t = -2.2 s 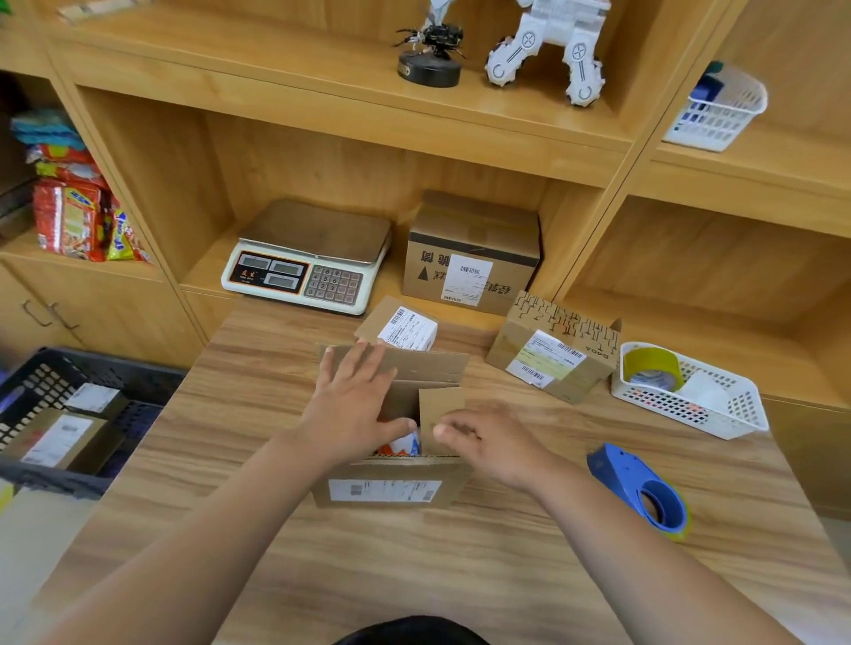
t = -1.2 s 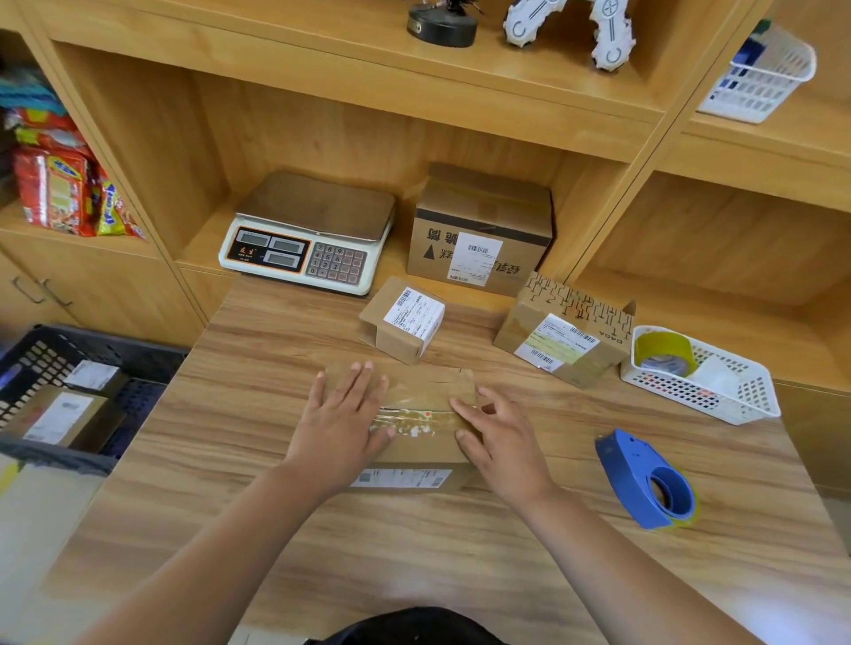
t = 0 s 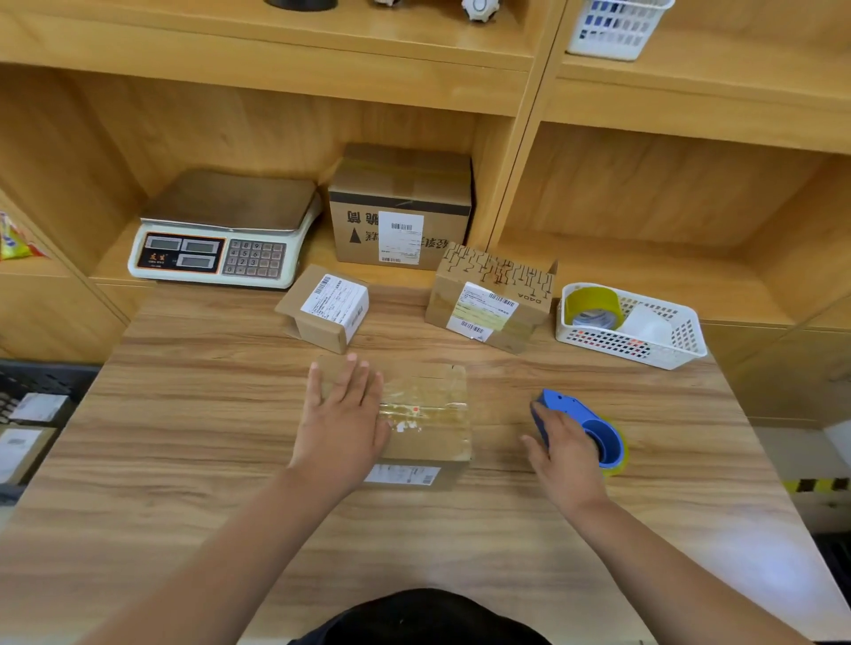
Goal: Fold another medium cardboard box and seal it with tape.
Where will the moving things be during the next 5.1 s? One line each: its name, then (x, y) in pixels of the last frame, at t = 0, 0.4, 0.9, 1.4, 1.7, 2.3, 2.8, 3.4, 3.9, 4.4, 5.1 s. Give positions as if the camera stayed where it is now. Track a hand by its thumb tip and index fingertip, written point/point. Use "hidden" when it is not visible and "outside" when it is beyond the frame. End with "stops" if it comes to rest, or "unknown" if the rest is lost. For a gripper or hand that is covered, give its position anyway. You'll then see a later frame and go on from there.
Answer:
blue tape dispenser: (580, 428) (581, 422) (582, 418) (531, 366) (514, 347) (502, 341) (488, 359) (504, 366) (566, 369) (560, 365) (546, 362)
strip of clear tape: hidden hidden hidden hidden hidden hidden hidden hidden (466, 344) (459, 332) (498, 340)
left hand: (391, 408)/(376, 365) (419, 419)/(407, 400) (427, 413)/(417, 400) (457, 352)/(451, 307) (460, 326)/(457, 268) (450, 320)/(466, 317) (436, 322)/(442, 331) (432, 326)/(444, 334) (415, 313)/(426, 321) (409, 298)/(419, 313) (475, 357)/(483, 355)
right hand: (524, 441)/(536, 409) (557, 441)/(574, 419) (571, 435)/(582, 394) (540, 401)/(542, 357) (518, 389)/(528, 338) (527, 377)/(517, 337) (480, 409)/(500, 328) (506, 397)/(511, 333) (563, 402)/(558, 339) (567, 417)/(566, 353) (532, 380)/(547, 348)

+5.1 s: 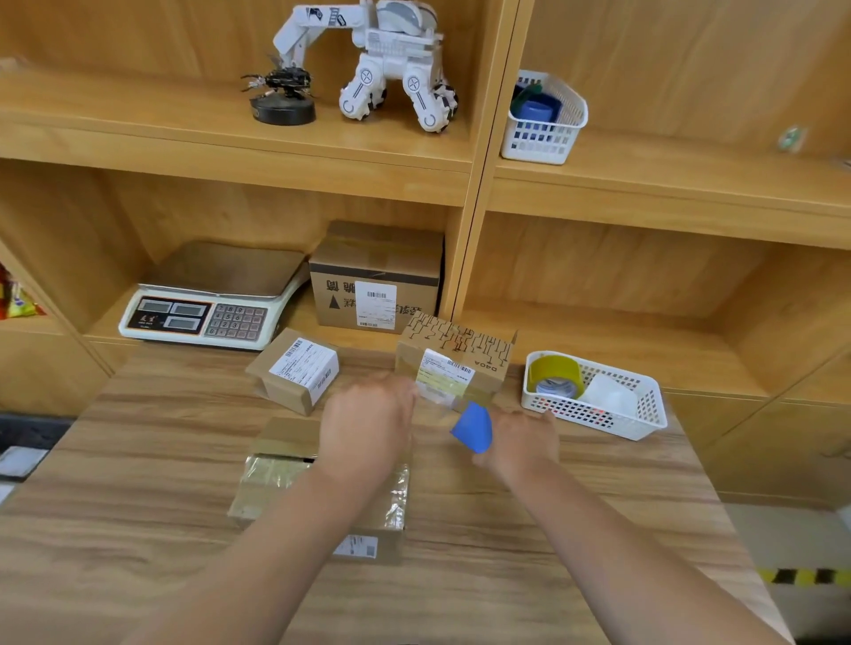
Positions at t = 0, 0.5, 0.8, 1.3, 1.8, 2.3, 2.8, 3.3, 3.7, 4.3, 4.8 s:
blue tape dispenser: (479, 430) (509, 489) (499, 496) stops
strip of clear tape: (432, 407) hidden hidden hidden hidden (386, 418) (377, 430) stops
left hand: (400, 424)/(402, 423) (387, 371)/(391, 374) (376, 363)/(385, 365) (357, 366)/(369, 376) (344, 375)/(357, 381) (334, 410)/(346, 415) (329, 428)/(334, 435) (329, 425)/(331, 431) (324, 427)/(330, 433) (326, 437)/(306, 408) (412, 465)/(401, 426)
right hand: (472, 448)/(490, 415) (507, 500)/(497, 457) (482, 433)/(477, 447) (462, 395)/(438, 414) (433, 436)/(431, 432) (435, 430)/(436, 451) (429, 439)/(437, 461) (429, 440)/(433, 462) (430, 442)/(436, 463) (430, 442)/(442, 465) (429, 438)/(431, 459)

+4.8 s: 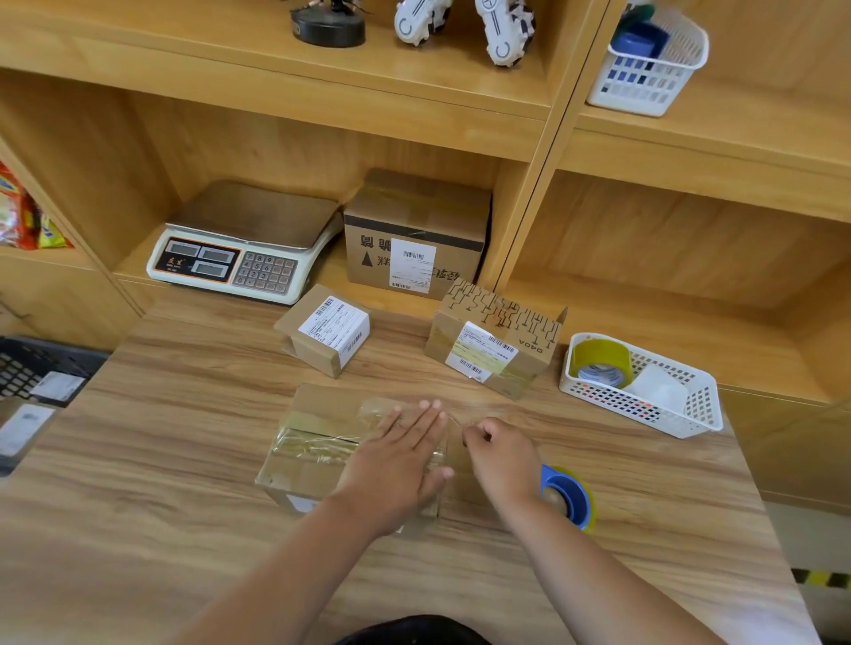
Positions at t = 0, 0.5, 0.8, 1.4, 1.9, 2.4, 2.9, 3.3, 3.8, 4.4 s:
strip of clear tape: (414, 418) (418, 424) (431, 427) (434, 432) (432, 436) (422, 438) (408, 444) (396, 450) stops
left hand: (454, 459)/(441, 409) (402, 448)/(396, 383) (425, 447)/(429, 394) (420, 438)/(411, 378) (412, 436)/(410, 380) (403, 446)/(397, 384) (385, 442)/(383, 384) (376, 436)/(380, 383) (374, 438)/(382, 383) (388, 456)/(392, 438)
right hand: (469, 424)/(470, 447) (473, 424)/(474, 449) (479, 432)/(480, 456) (469, 431)/(468, 461) (449, 451)/(465, 420) (443, 449)/(454, 425) (397, 450)/(412, 417) (439, 446)/(446, 434) (382, 465)/(389, 412) (430, 470)/(451, 432)

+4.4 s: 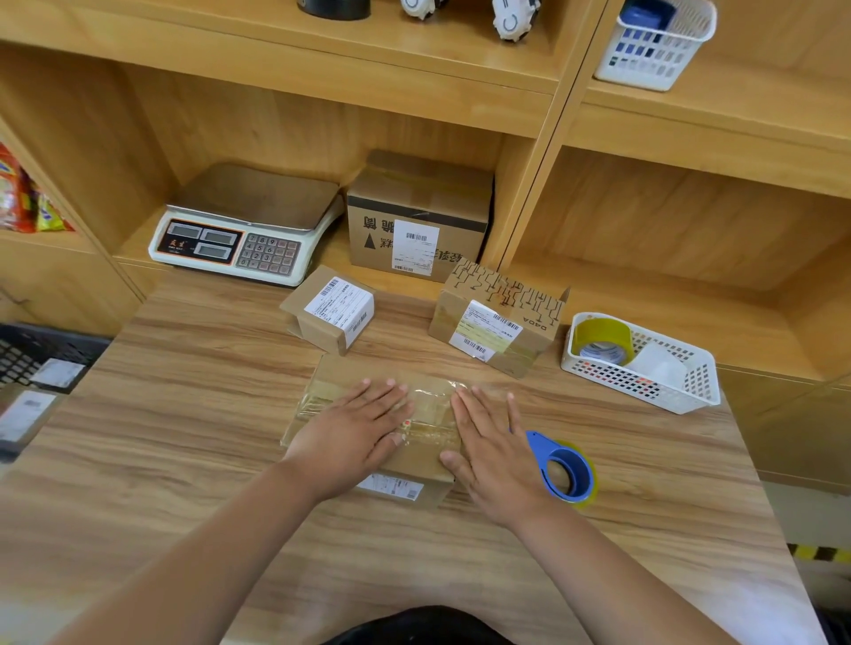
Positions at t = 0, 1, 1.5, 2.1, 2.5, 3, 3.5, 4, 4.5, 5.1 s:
medium cardboard box with white label: (379, 430) (383, 424) (387, 426) (406, 435) stops
blue tape dispenser: (553, 468) (553, 468) (553, 468) (541, 461) (539, 444) (542, 407) (498, 431) (481, 432) (442, 420) (444, 402)
left hand: (400, 426)/(402, 411) (405, 424)/(393, 360) (349, 408)/(296, 374) (332, 405)/(329, 417) (322, 403)/(328, 420) (391, 376)/(369, 340) (459, 395)/(458, 332) (421, 383)/(423, 384) (372, 369)/(380, 377) (304, 378)/(309, 381)
right hand: (441, 439)/(459, 405) (434, 427)/(453, 368) (446, 436)/(462, 382) (526, 481)/(552, 443) (550, 467)/(564, 439) (567, 439)/(570, 397) (545, 456)/(543, 418) (527, 452)/(514, 421) (454, 462)/(460, 385) (463, 435)/(449, 378)

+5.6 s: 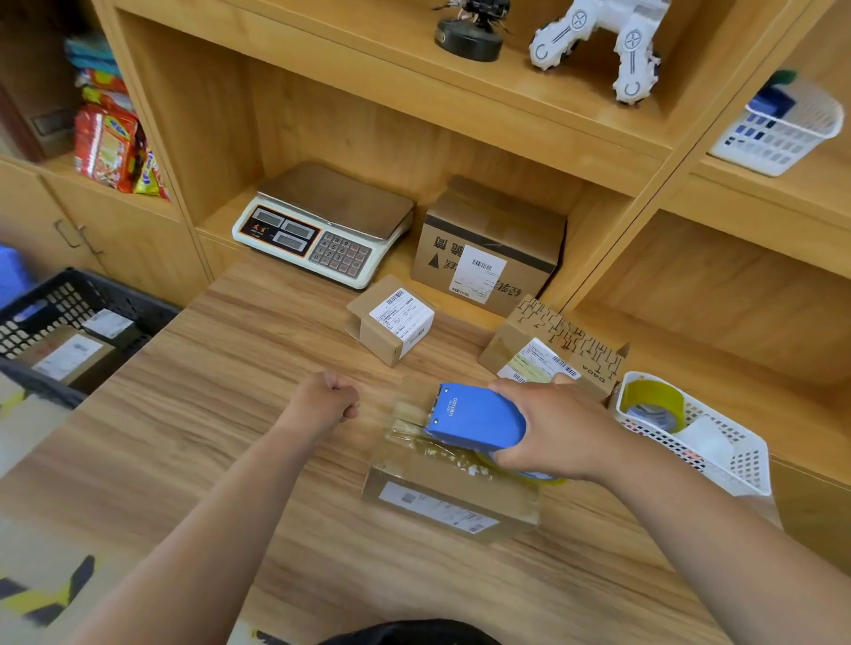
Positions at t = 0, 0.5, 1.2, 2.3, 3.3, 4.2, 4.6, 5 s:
blue tape dispenser: (480, 420) (467, 422) (459, 426) (475, 423) (601, 465) (615, 495) (598, 493) (607, 502)
left hand: (346, 399)/(353, 401) (342, 406)/(343, 410) (381, 416)/(381, 428) (410, 390)/(421, 363) (429, 399)/(425, 366) (441, 403)/(431, 369) (558, 524)/(557, 424) (536, 535)/(576, 436)
right hand: (490, 448)/(483, 401) (478, 451)/(475, 406) (474, 454)/(462, 405) (482, 446)/(464, 357) (607, 495)/(592, 410) (615, 513)/(603, 440) (595, 512)/(589, 444) (610, 531)/(599, 461)

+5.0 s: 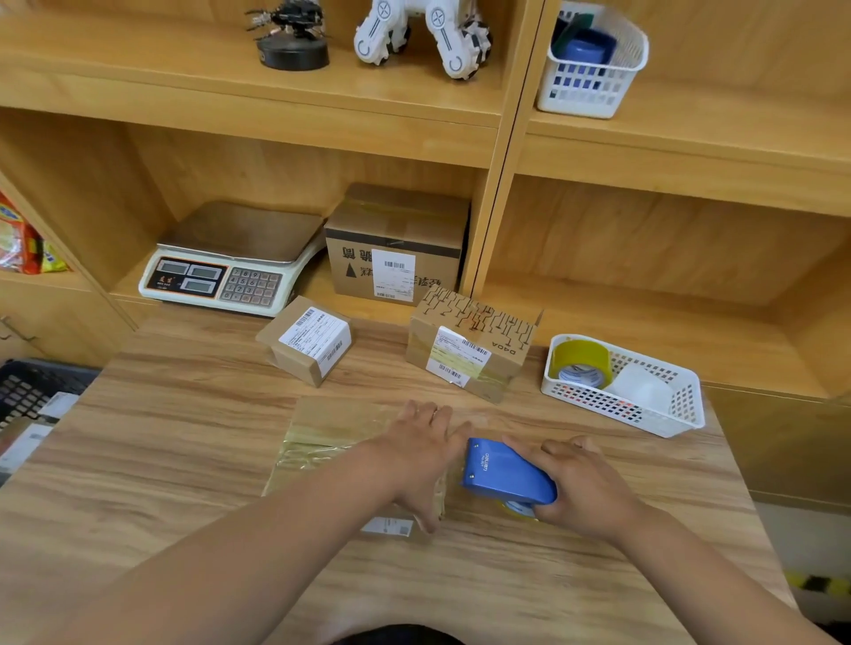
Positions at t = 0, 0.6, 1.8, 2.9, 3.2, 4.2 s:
medium cardboard box with white label: (362, 464) (360, 471) (277, 468) (299, 465) (304, 465) (385, 461)
blue tape dispenser: (511, 475) (455, 432) (372, 428) (458, 468) (449, 469) (480, 441)
left hand: (436, 525)/(470, 416) (367, 504)/(386, 366) (261, 463)/(269, 374) (272, 468)/(281, 371) (360, 512)/(395, 393) (379, 495)/(406, 368)
right hand: (516, 504)/(499, 435) (464, 455)/(447, 370) (377, 446)/(337, 380) (459, 489)/(436, 428) (452, 497)/(432, 430) (490, 471)/(472, 393)

